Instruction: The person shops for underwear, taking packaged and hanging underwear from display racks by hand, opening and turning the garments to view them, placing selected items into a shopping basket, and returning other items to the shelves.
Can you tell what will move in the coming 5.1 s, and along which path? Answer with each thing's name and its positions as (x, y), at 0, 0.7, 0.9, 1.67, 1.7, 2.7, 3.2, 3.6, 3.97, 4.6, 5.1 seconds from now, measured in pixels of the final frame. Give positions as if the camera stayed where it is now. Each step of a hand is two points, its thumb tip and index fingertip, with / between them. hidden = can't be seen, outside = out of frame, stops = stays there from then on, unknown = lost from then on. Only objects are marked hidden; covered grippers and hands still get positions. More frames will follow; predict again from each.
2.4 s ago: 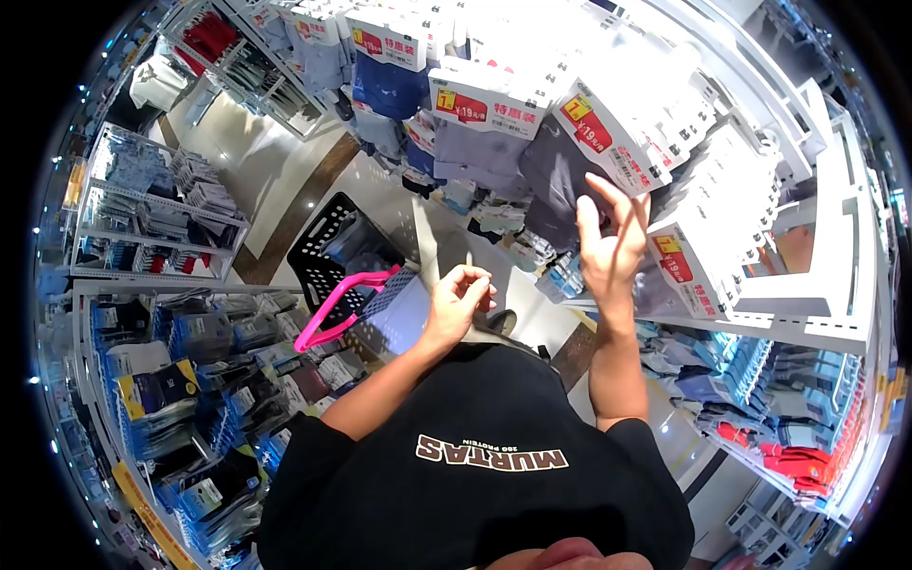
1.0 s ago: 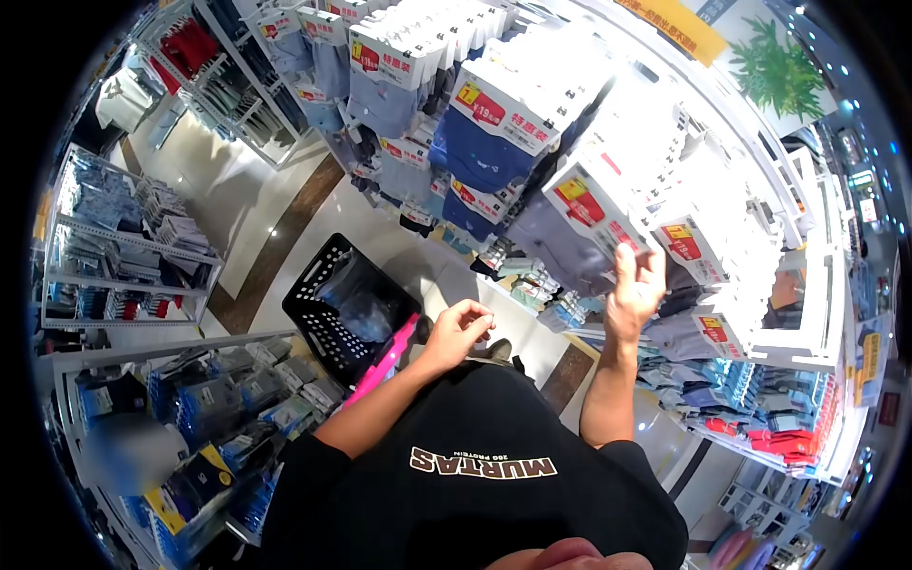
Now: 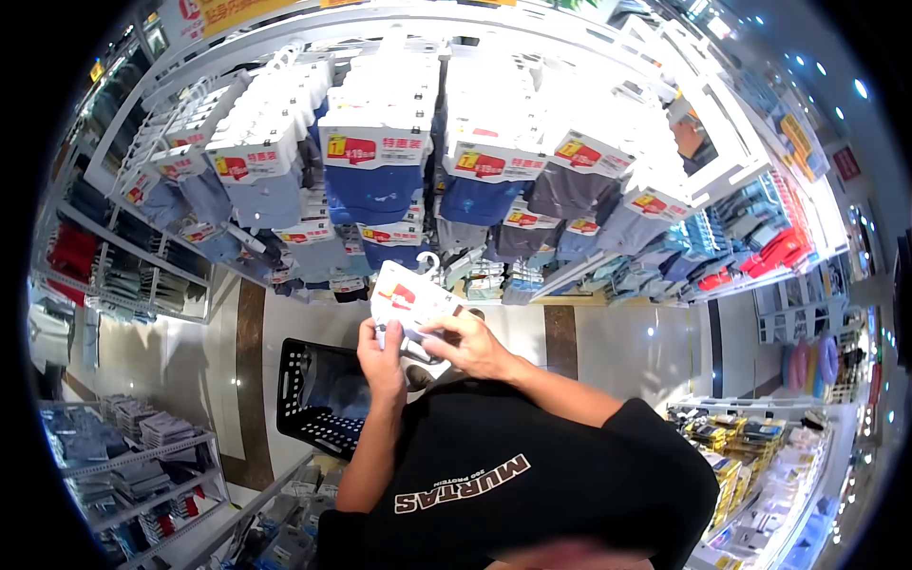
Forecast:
black shopping basket with pink handle: (328, 396) (328, 396) (328, 396) (328, 396) (328, 396) (324, 396) (300, 392) (273, 387) (248, 388) stops
light gray underwear pack: (413, 311) (407, 313) (425, 315) (502, 218) (505, 214) (506, 189) stops
dark blue underwear pack: (373, 174) (373, 174) (373, 174) (373, 174) (373, 174) (373, 174) (373, 174) (365, 170) (395, 272) (404, 319) (407, 322)
left hand: (391, 321)/(392, 318) (397, 325)/(408, 322) (419, 329)/(421, 323) (411, 349)/(412, 353) (411, 351)/(412, 355) (399, 384)/(394, 385) (348, 386)/(351, 376) (320, 379)/(317, 370) (358, 352)/(334, 333) (399, 332)/(389, 331) (396, 343)/(395, 334)
right hand: (428, 348)/(426, 334) (416, 345)/(413, 329) (435, 319)/(431, 312) (517, 245)/(513, 233) (529, 233)/(525, 220) (490, 267)/(491, 255) (392, 196)/(431, 142) (385, 172)/(392, 174) (421, 242)/(412, 228) (412, 363)/(408, 328) (427, 314)/(421, 318)

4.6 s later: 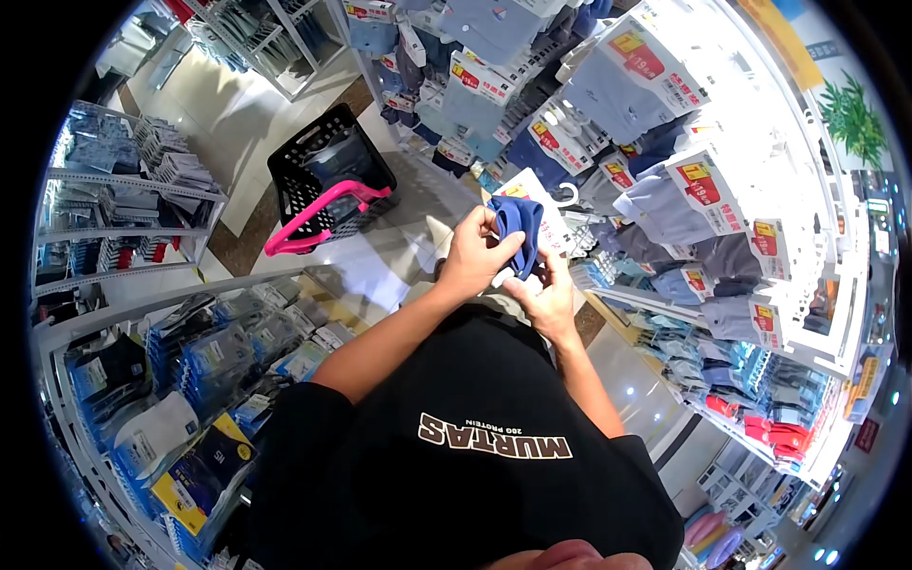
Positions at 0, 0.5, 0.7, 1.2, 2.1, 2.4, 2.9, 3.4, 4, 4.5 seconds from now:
dark blue underwear pack: (523, 228) (525, 233) (525, 230) (525, 237) (557, 196) (646, 110) (621, 91) stops
dark blue underwear pack: (547, 150) (547, 150) (547, 150) (547, 150) (547, 150) (547, 150) (547, 150) (547, 150) (538, 168) (500, 238)
left hand: (516, 236)/(506, 228) (512, 246)/(512, 235) (514, 255)/(521, 244) (504, 248)/(508, 254) (476, 242)/(479, 246) (400, 191)/(398, 186) (361, 200)/(354, 193) (382, 209)/(373, 198) (473, 254)/(467, 238) (482, 238)/(487, 236)
right hand: (509, 275)/(528, 241) (554, 243)/(543, 240) (522, 263)/(530, 246) (537, 243)/(532, 236) (583, 225)/(583, 206) (678, 149)/(679, 126) (592, 145)/(613, 118) (562, 173)/(594, 151) (557, 178)/(564, 167) (537, 233)/(542, 207)

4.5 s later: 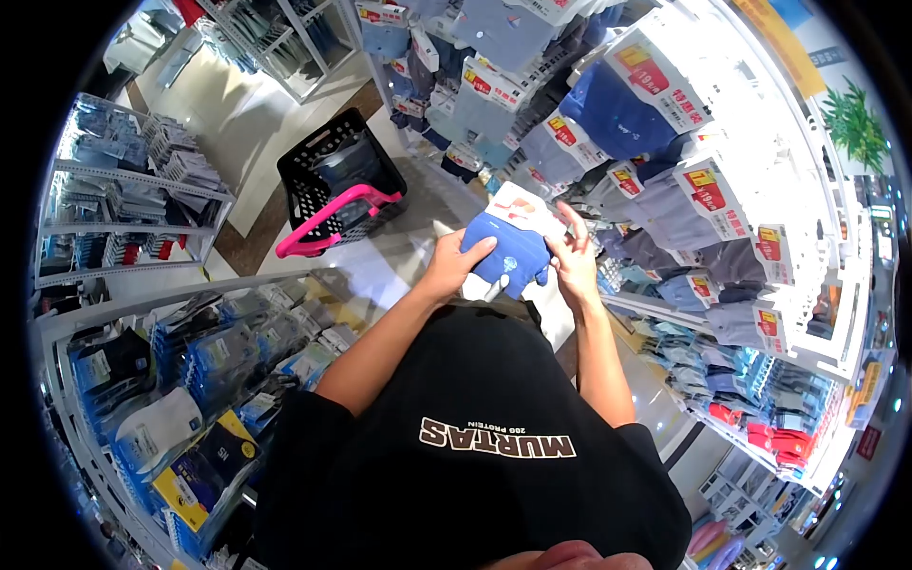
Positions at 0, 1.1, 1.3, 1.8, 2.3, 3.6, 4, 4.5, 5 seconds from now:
black shopping basket with pink handle: (341, 178) (341, 178) (341, 178) (341, 178) (341, 178) (341, 178) (333, 171) (322, 153) (306, 124)
dark blue underwear pack: (510, 242) (504, 244) (503, 240) (498, 245) (474, 238) (568, 164) (557, 152) stops
pale blue underwear pack: (486, 103) (486, 103) (486, 103) (486, 103) (486, 103) (486, 103) (486, 103) (486, 103) (457, 98)
left hand: (493, 241)/(498, 240) (497, 251)/(498, 250) (495, 251)/(492, 253) (483, 248)/(473, 242) (474, 240)/(459, 231) (434, 247)/(431, 244) (355, 195)/(338, 184) (338, 174)/(327, 170) (323, 136)/(312, 134)
right hand: (547, 237)/(552, 212) (515, 258)/(511, 257) (526, 248)/(515, 252) (524, 246)/(513, 257) (473, 264)/(483, 249) (578, 183)/(573, 177) (565, 176)/(571, 166) (483, 148)/(520, 128) (481, 94)/(510, 94)

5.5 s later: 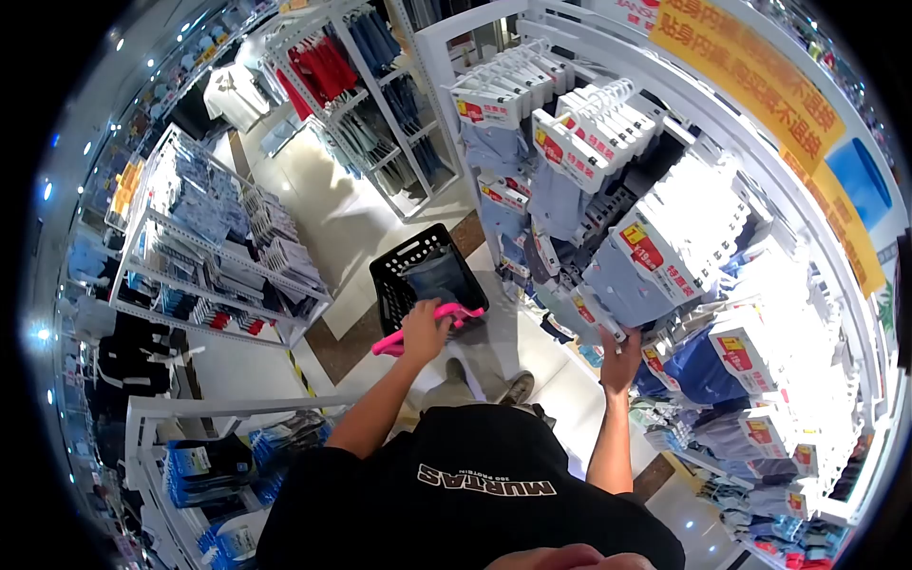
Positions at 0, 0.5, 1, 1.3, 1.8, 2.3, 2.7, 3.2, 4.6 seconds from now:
pale blue underwear pack: (586, 312) (554, 373) (535, 340) (525, 340) (523, 339) (523, 339) (533, 342) (531, 343) (575, 300)
left hand: (449, 318)/(440, 302) (535, 371)/(538, 374) (522, 359)/(529, 339) (514, 357)/(521, 346) (501, 338)/(504, 343) (528, 347)/(527, 340) (535, 345)/(538, 344) (527, 340)/(534, 338) (514, 358)/(517, 361)
right hand: (604, 332)/(616, 325) (594, 360)/(608, 345) (534, 366)/(542, 349) (528, 362)/(534, 351) (542, 342)/(538, 345) (533, 351)/(536, 344) (537, 359)/(543, 346) (551, 350)/(550, 349) (600, 322)/(600, 310)

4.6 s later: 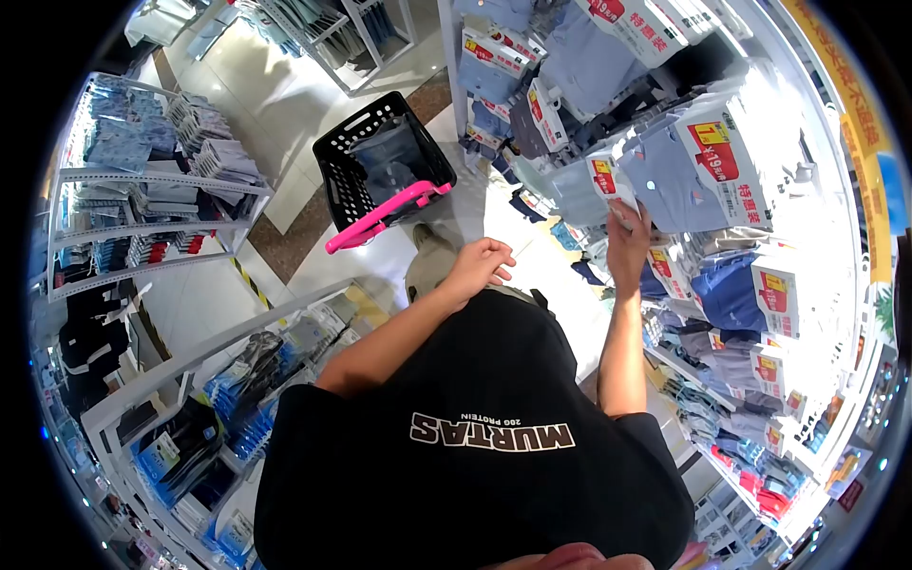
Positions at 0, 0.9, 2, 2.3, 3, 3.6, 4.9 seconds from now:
black shopping basket with pink handle: (382, 164) (382, 164) (382, 164) (382, 164) (382, 164) (382, 164) (326, 112)
dark gray underwear pack: (536, 121) (534, 118) (512, 210) (505, 209) (499, 229) (524, 155) (469, 54)
left hand: (508, 249)/(509, 252) (486, 253)/(487, 254) (496, 223)/(502, 222) (498, 230)/(499, 229) (488, 222)/(495, 230) (463, 232)/(459, 226) (351, 120)/(354, 103)
right hand: (613, 215)/(614, 201) (540, 129)/(549, 122) (529, 242)/(533, 224) (513, 243)/(520, 227) (509, 246)/(514, 233) (547, 175)/(539, 167) (477, 87)/(521, 70)

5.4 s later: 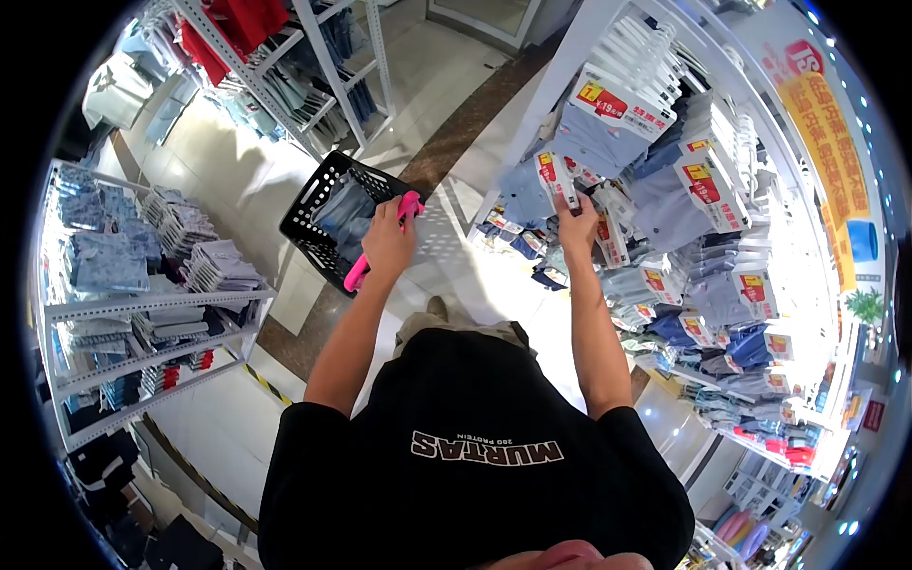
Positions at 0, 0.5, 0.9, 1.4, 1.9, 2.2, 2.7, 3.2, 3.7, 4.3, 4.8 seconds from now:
steel blue underwear pack: (540, 185) (533, 248) (517, 261) (497, 256) (495, 261) (498, 256) (561, 202) (550, 186) stops
lavender-blue underwear pack: (608, 127) (608, 127) (608, 127) (608, 127) (608, 127) (608, 127) (608, 127) (608, 127) (608, 127) (552, 220) (504, 256)
left hand: (410, 214)/(400, 198) (491, 267)/(479, 231) (496, 259)/(501, 253) (489, 262)/(492, 255) (494, 265)/(486, 268) (482, 261)/(478, 268) (469, 277)/(471, 278) (467, 279)/(469, 281) (469, 282)/(470, 284) (507, 279)/(511, 243) (499, 264)/(499, 254)
right hand: (556, 195)/(570, 191) (579, 247)/(578, 235) (545, 270)/(540, 261) (496, 293)/(510, 265) (493, 287)/(501, 272) (503, 278)/(510, 263) (578, 217)/(571, 212) (566, 224)/(574, 208) (634, 134)/(679, 124) (593, 200)/(615, 169) (506, 285)/(515, 260)

